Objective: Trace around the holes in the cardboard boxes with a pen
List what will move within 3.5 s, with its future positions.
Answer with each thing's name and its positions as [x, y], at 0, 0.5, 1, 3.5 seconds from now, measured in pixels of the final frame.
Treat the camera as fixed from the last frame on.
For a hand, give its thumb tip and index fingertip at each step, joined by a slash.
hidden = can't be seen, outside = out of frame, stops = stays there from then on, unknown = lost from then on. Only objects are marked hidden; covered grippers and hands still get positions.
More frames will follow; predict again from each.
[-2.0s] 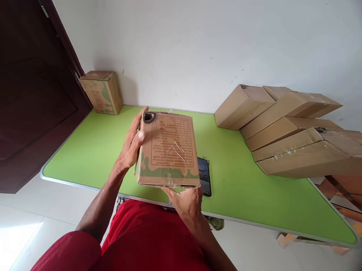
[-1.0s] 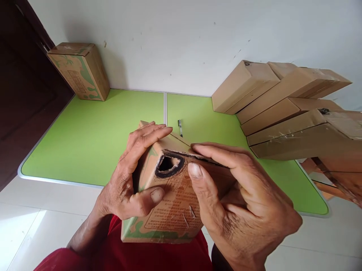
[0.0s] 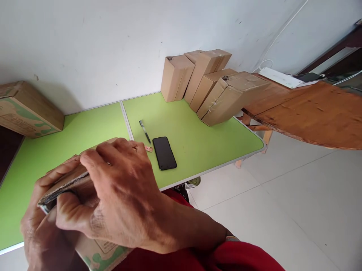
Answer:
cardboard box with green print: [90, 215] [116, 185] [113, 185] [106, 186]
pen: [145, 131] [145, 131] [145, 131] [126, 153]
left hand: [73, 198]/[72, 167] [105, 171]/[97, 140] [108, 178]/[103, 142] [96, 171]/[93, 136]
right hand: [68, 185]/[78, 174] [104, 152]/[109, 146] [110, 155]/[111, 147] [107, 161]/[87, 155]

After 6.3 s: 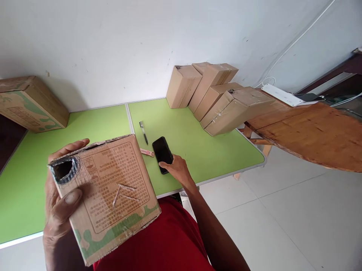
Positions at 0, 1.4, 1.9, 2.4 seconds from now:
cardboard box with green print: [107, 197] hidden hidden [113, 188]
black smartphone: [163, 154] [85, 233] [93, 225] [169, 169]
right hand: [160, 163]/[164, 161] [112, 196]/[91, 212] [116, 185]/[102, 205] [185, 145]/[149, 155]

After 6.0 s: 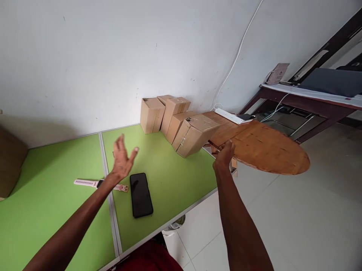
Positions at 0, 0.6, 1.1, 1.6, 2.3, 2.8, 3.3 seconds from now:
plain brown cardboard box: [193, 135] [193, 135] [164, 152] outside outside outside outside
left hand: [139, 145]/[124, 135] [173, 138]/[166, 133] [118, 170]/[132, 145] outside/[40, 239] outside/[36, 240] outside/[39, 244] outside/[18, 263]

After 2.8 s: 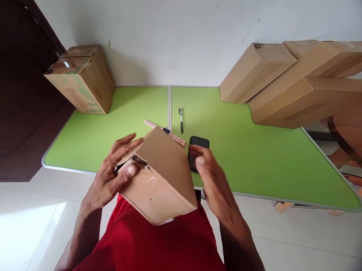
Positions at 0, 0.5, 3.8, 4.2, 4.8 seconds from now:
plain brown cardboard box: [158, 177] [157, 163] [155, 164] [154, 168] [168, 214]
left hand: [136, 167]/[142, 141] [109, 173]/[129, 145] [130, 137]/[138, 129] [123, 172]/[136, 136] [169, 183]/[172, 168]
right hand: [197, 158]/[186, 149] [180, 156]/[158, 162] [196, 197]/[180, 175] [170, 147]/[172, 129] [183, 176]/[182, 167]

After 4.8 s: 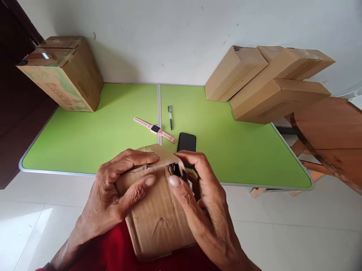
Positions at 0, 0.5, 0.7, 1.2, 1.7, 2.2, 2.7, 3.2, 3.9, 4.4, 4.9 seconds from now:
plain brown cardboard box: [158, 205] [157, 207] [155, 207] [151, 207] [155, 199] [154, 200] [148, 190] [159, 191] [165, 202] [163, 202] [160, 203]
pen: [170, 117] [170, 117] [170, 117] [170, 117] [170, 117] [170, 117] [170, 117] [256, 121] [251, 181] [272, 199] [212, 103]
left hand: [159, 176]/[162, 162] [147, 181]/[157, 166] [142, 183]/[161, 165] [152, 181]/[166, 172] [137, 185]/[151, 152] [138, 177]/[144, 153] [124, 174]/[131, 156] [145, 158]/[153, 150] [149, 171]/[159, 160] [148, 169]/[157, 158] [145, 168]/[151, 158]
right hand: [172, 169]/[172, 161] [178, 175]/[171, 157] [169, 174]/[166, 156] [158, 168]/[154, 155] [188, 148]/[196, 144] [175, 152]/[192, 148] [171, 120]/[176, 118] [226, 118]/[224, 127] [217, 174]/[207, 170] [220, 187]/[211, 187] [194, 114]/[194, 124]

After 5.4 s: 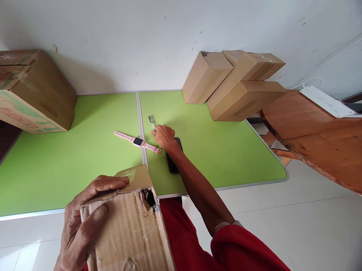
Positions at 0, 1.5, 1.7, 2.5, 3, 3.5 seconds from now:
plain brown cardboard box: [129, 224] [112, 264] [107, 264] outside outside outside
left hand: [108, 203]/[120, 187] [84, 225]/[96, 200] [83, 219]/[95, 198] unknown

